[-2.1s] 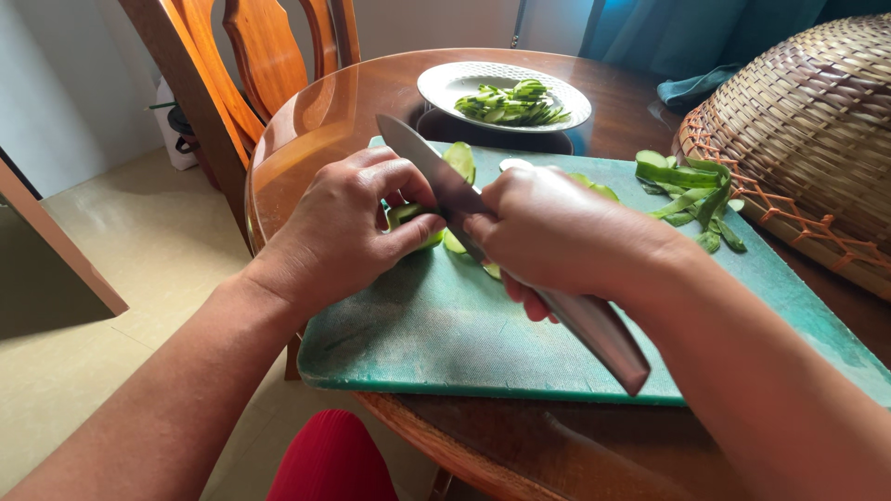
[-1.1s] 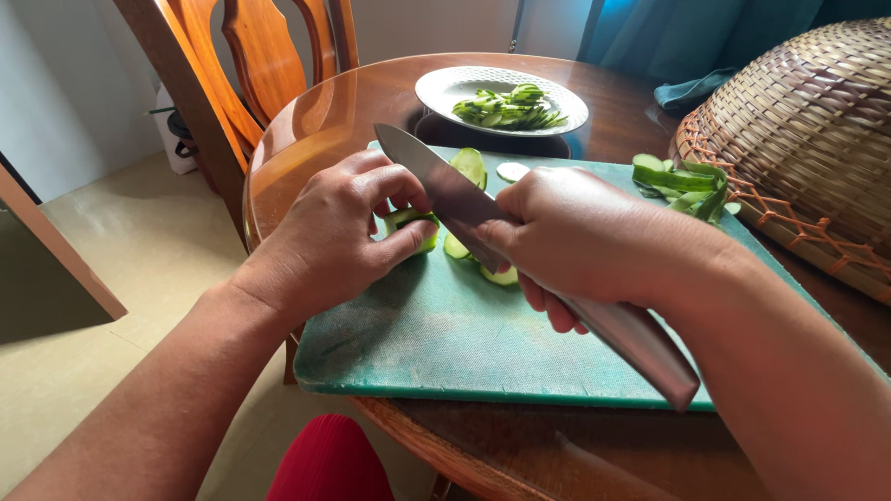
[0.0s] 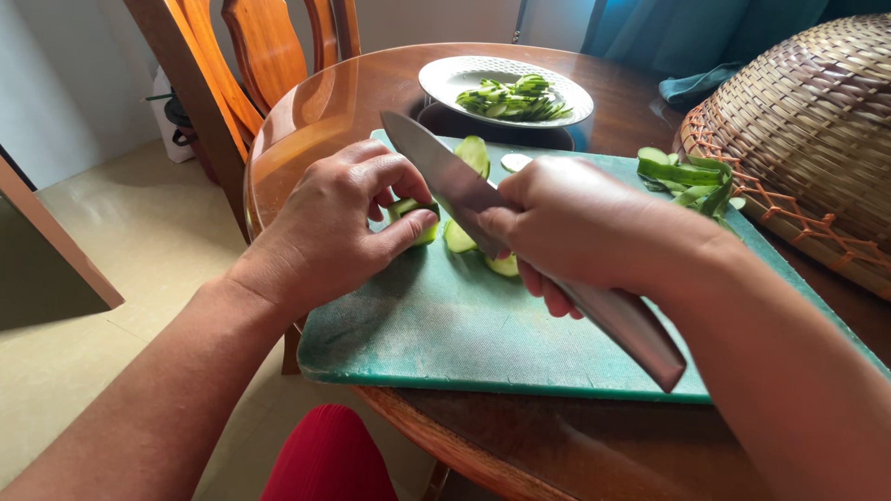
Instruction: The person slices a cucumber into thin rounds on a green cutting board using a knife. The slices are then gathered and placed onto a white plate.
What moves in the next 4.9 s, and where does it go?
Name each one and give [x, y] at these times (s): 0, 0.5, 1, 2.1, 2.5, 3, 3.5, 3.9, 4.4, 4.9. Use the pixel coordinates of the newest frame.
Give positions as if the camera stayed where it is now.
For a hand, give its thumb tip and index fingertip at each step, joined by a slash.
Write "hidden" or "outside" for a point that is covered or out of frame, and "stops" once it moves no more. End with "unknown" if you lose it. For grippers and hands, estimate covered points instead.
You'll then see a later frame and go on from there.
steel kitchen knife: [512, 245] [502, 244] [508, 257] [517, 253] [487, 247] [499, 256] [502, 256] [482, 244] [484, 258] [466, 277]
peeled cucumber piece: [415, 220] [413, 222] [413, 221] [411, 222] [409, 224] [410, 222] [410, 226] [409, 226] [407, 223] [402, 232]
left hand: [432, 220]/[419, 205] [431, 220]/[420, 205] [430, 219]/[419, 205] [429, 220]/[415, 205] [426, 223]/[415, 204] [423, 221]/[414, 208] [425, 224]/[414, 208] [424, 224]/[416, 205] [421, 223]/[413, 203] [415, 231]/[416, 211]
right hand: [475, 218]/[504, 262] [468, 216]/[500, 263] [462, 216]/[516, 279] [466, 219]/[512, 275] [460, 220]/[494, 269] [459, 228]/[498, 278] [462, 225]/[502, 274] [454, 223]/[490, 271] [449, 228]/[490, 283] [445, 255]/[478, 299]

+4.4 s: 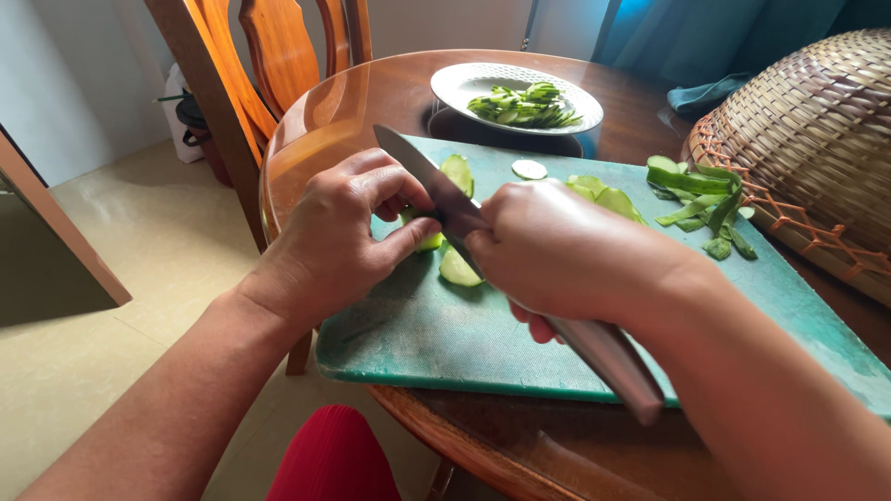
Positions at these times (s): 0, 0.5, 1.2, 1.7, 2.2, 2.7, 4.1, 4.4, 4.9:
steel kitchen knife: [498, 264] [479, 283] [515, 261] [505, 276] [471, 287] [527, 276] [462, 271] [505, 277] [496, 273]
left hand: [435, 228]/[428, 208] [430, 236]/[431, 216] [426, 236]/[420, 219] [428, 237]/[418, 217] [423, 238]/[418, 221] [422, 240]/[420, 219] [418, 241]/[416, 220] stops
right hand: [464, 234]/[504, 289] [459, 261]/[491, 305] [482, 230]/[506, 275] [448, 226]/[517, 304] [444, 271]/[479, 315] [498, 247]/[521, 293] [434, 258]/[463, 307] [465, 249]/[491, 296] [432, 216]/[501, 300]

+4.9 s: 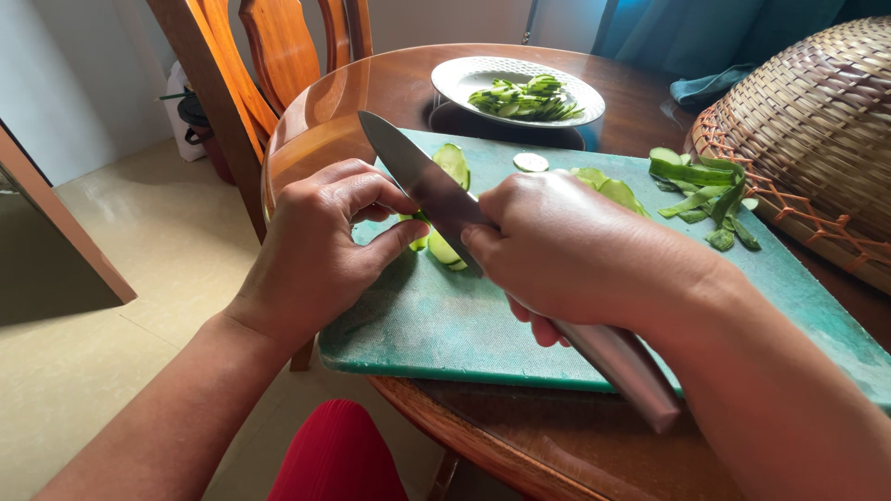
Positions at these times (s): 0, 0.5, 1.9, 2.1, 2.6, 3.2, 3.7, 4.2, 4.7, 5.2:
steel kitchen knife: [498, 262] [484, 256] [475, 265] [530, 285] [616, 237] [640, 244] [658, 227] [702, 234] [690, 234] [690, 234]
left hand: [422, 231]/[412, 210] [425, 229]/[416, 210] [420, 230]/[411, 205] [419, 222]/[407, 208] [554, 208]/[549, 147] [609, 247]/[593, 219] [559, 191]/[587, 176] [546, 213]/[538, 189] [526, 279]/[468, 153] [522, 298]/[482, 164]
right hand: [433, 204]/[503, 289] [456, 226]/[479, 274] [446, 250]/[481, 290] [510, 276]/[534, 311] [586, 238]/[601, 233] [638, 280]/[682, 247] [668, 263]/[694, 236] [705, 245]/[738, 232] [689, 259]/[719, 234] [541, 289]/[553, 194]

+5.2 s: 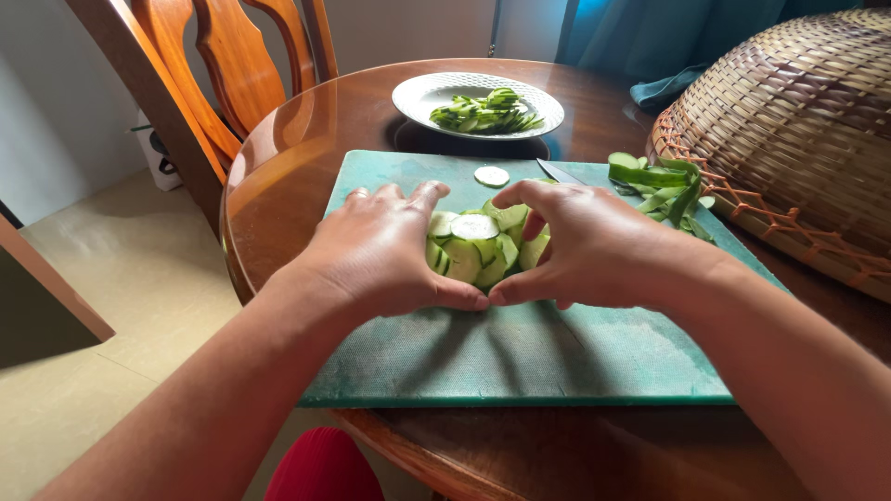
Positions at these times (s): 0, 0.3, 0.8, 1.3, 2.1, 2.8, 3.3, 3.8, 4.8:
bunch of cucumber slices: [473, 248] [471, 238] [462, 228] [460, 200] [483, 50] [470, 53] [470, 106] stops
left hand: [480, 315]/[435, 187] [470, 291]/[451, 189] [449, 289]/[460, 186] [451, 267]/[466, 191] [468, 122]/[477, 65] [457, 101]/[464, 77] [450, 80]/[453, 49] [484, 117]/[469, 81] [516, 217]/[507, 188]
right hand: [497, 305]/[505, 211] [473, 299]/[480, 204] [459, 291]/[456, 194] [464, 270]/[457, 192] [475, 110]/[476, 64] [461, 102]/[461, 62] [473, 102]/[470, 61] [498, 112]/[495, 94] [550, 265]/[529, 160]

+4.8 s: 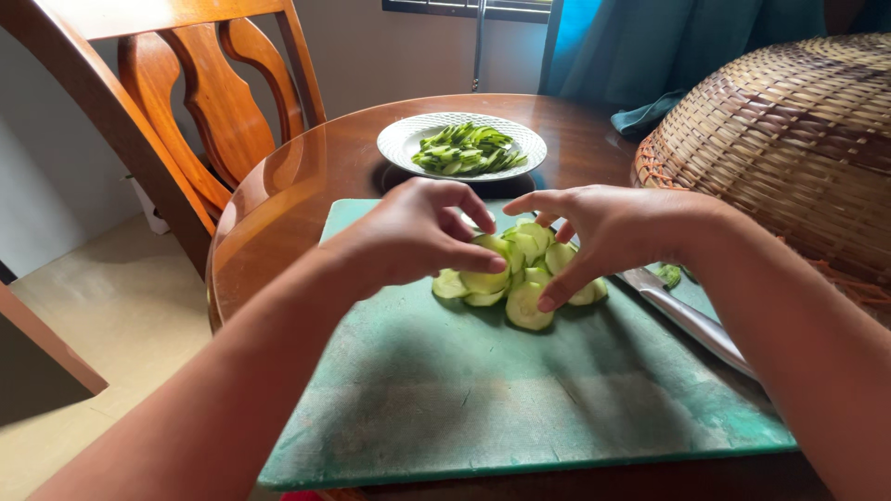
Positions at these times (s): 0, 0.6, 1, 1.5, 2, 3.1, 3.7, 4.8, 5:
heap of cucumber slices: [512, 271] [510, 275] [498, 268] [484, 257] [477, 174] [469, 143] [466, 136] [482, 141] [482, 141]
left hand: [501, 271]/[491, 238] [487, 330]/[485, 230] [488, 321]/[493, 253] [488, 287]/[481, 242] [487, 184]/[475, 167] [463, 129]/[438, 106] [457, 137]/[458, 128] [501, 237]/[491, 213] [530, 225]/[517, 201]
right hand: [538, 315]/[512, 207] [554, 320]/[525, 226] [522, 305]/[491, 232] [501, 286]/[471, 227] [503, 197]/[482, 153] [487, 130]/[488, 107] [468, 140]/[474, 121] [570, 225]/[553, 190] [610, 272]/[597, 228]

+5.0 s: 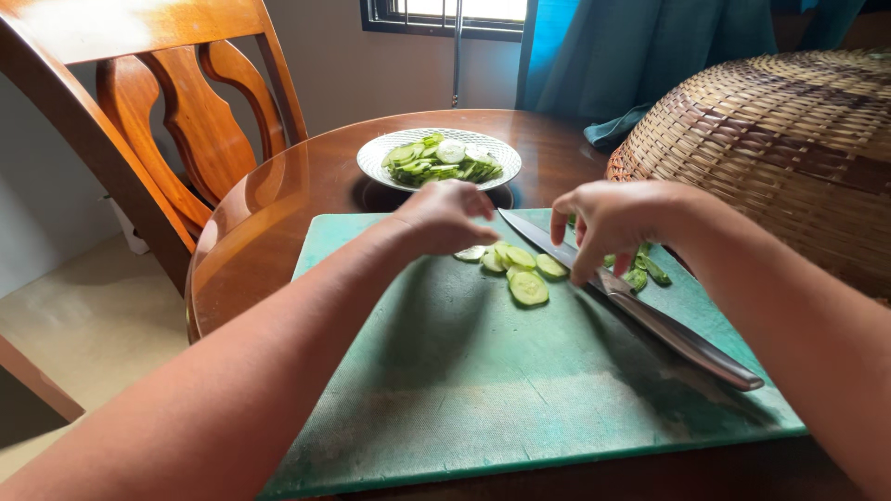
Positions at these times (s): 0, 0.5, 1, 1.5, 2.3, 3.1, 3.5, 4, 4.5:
small stack of cucumber slices: [521, 270] [521, 270] [519, 283] [520, 289] [491, 277] [487, 228] [456, 238] [466, 218] [448, 213]
few cucumber slices: hidden hidden hidden [485, 268] [430, 262] [436, 218] [474, 207] hidden hidden
left hand: [500, 243]/[488, 220] [500, 274]/[501, 262] [502, 275]/[498, 241] [496, 276]/[436, 263] [446, 261]/[448, 242] [439, 222]/[444, 192] [472, 208]/[483, 178] [435, 172]/[428, 171] [421, 179]/[444, 177]
right hand: [575, 284]/[563, 243] [563, 286]/[536, 249] [555, 279]/[549, 261] [527, 319]/[520, 275] [493, 295]/[492, 258] [479, 216]/[472, 209] [488, 207]/[433, 227] [483, 204]/[446, 199] [446, 183]/[427, 185]

